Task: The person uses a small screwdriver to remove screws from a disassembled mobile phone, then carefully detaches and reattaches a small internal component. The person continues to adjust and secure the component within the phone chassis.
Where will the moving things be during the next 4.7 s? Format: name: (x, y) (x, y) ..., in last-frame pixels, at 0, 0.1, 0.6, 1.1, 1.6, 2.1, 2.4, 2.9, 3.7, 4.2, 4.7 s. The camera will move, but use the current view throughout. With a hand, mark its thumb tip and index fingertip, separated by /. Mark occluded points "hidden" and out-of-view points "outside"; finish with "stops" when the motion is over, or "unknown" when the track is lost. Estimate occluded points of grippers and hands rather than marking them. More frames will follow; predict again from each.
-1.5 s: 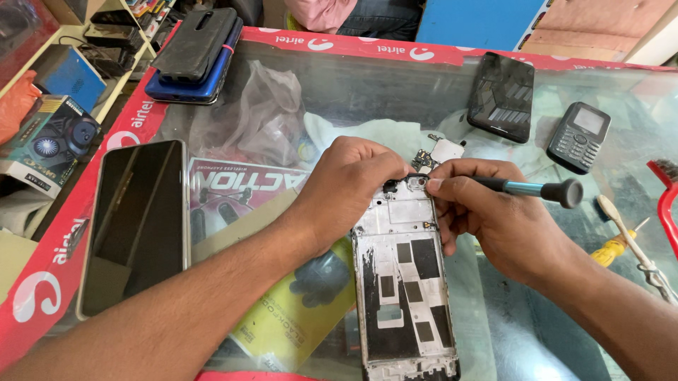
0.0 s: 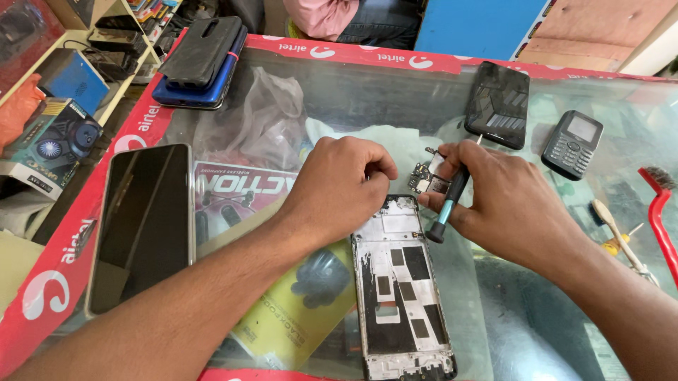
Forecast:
black and teal screwdriver: (457, 187) (459, 185) (544, 163) (510, 175) (468, 206) (454, 216) (456, 217) (449, 218) (454, 215) stops
phone circuit board: (430, 176) (432, 175) (450, 168) (417, 182) (399, 205) (390, 214) (387, 214) (383, 216) (384, 210) (385, 207) (387, 206)
disassembled phone chassis: (403, 288) (403, 288) (403, 288) (403, 288) (403, 288) (403, 288) (403, 288) (400, 286) (408, 278) (414, 275) (415, 273)
left hand: (380, 174)/(392, 175) (380, 181)/(390, 177) (401, 153)/(399, 162) (397, 180)/(405, 164) (383, 186)/(389, 182) (377, 188)/(378, 189) (372, 205)/(380, 187) (363, 207)/(376, 189) (367, 208)/(373, 187) (374, 218)/(372, 186) (379, 233)/(370, 185)
right hand: (423, 199)/(454, 172) (427, 197)/(462, 177) (476, 142)/(508, 152) (453, 170)/(486, 165) (424, 200)/(459, 200) (415, 211)/(452, 208) (420, 237)/(455, 214) (409, 241)/(447, 216) (415, 237)/(452, 212) (414, 229)/(450, 211) (417, 229)/(455, 211)

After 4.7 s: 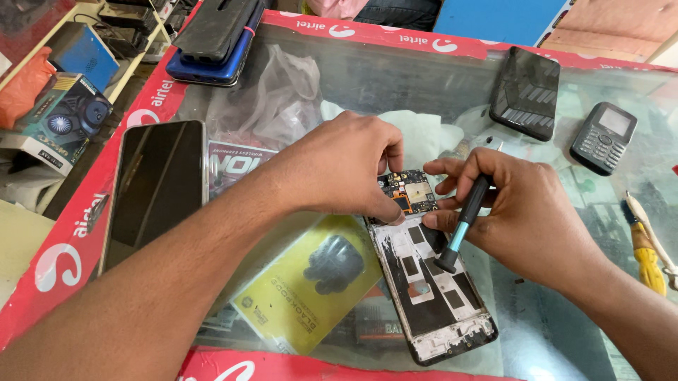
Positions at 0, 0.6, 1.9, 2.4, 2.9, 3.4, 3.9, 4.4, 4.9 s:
black and teal screwdriver: (472, 205) (474, 207) (490, 232) (485, 232) (486, 233) (492, 230) (498, 166) (473, 162) (468, 159)
phone circuit board: (402, 195) (402, 195) (407, 196) (411, 198) stops
left hand: (391, 223)/(384, 173) (387, 205)/(382, 177) (388, 205)/(390, 177) (396, 205)/(396, 179) (391, 197)/(397, 176) (392, 200)/(397, 178) (393, 198)/(397, 177) (400, 198)/(402, 183) (399, 197)/(402, 182)
right hand: (431, 220)/(471, 203) (433, 220)/(471, 206) (456, 235)/(438, 217) (450, 242)/(459, 221) (455, 240)/(462, 223) (458, 234)/(466, 217) (462, 195)/(499, 129) (449, 192)/(524, 96) (445, 187)/(510, 91)

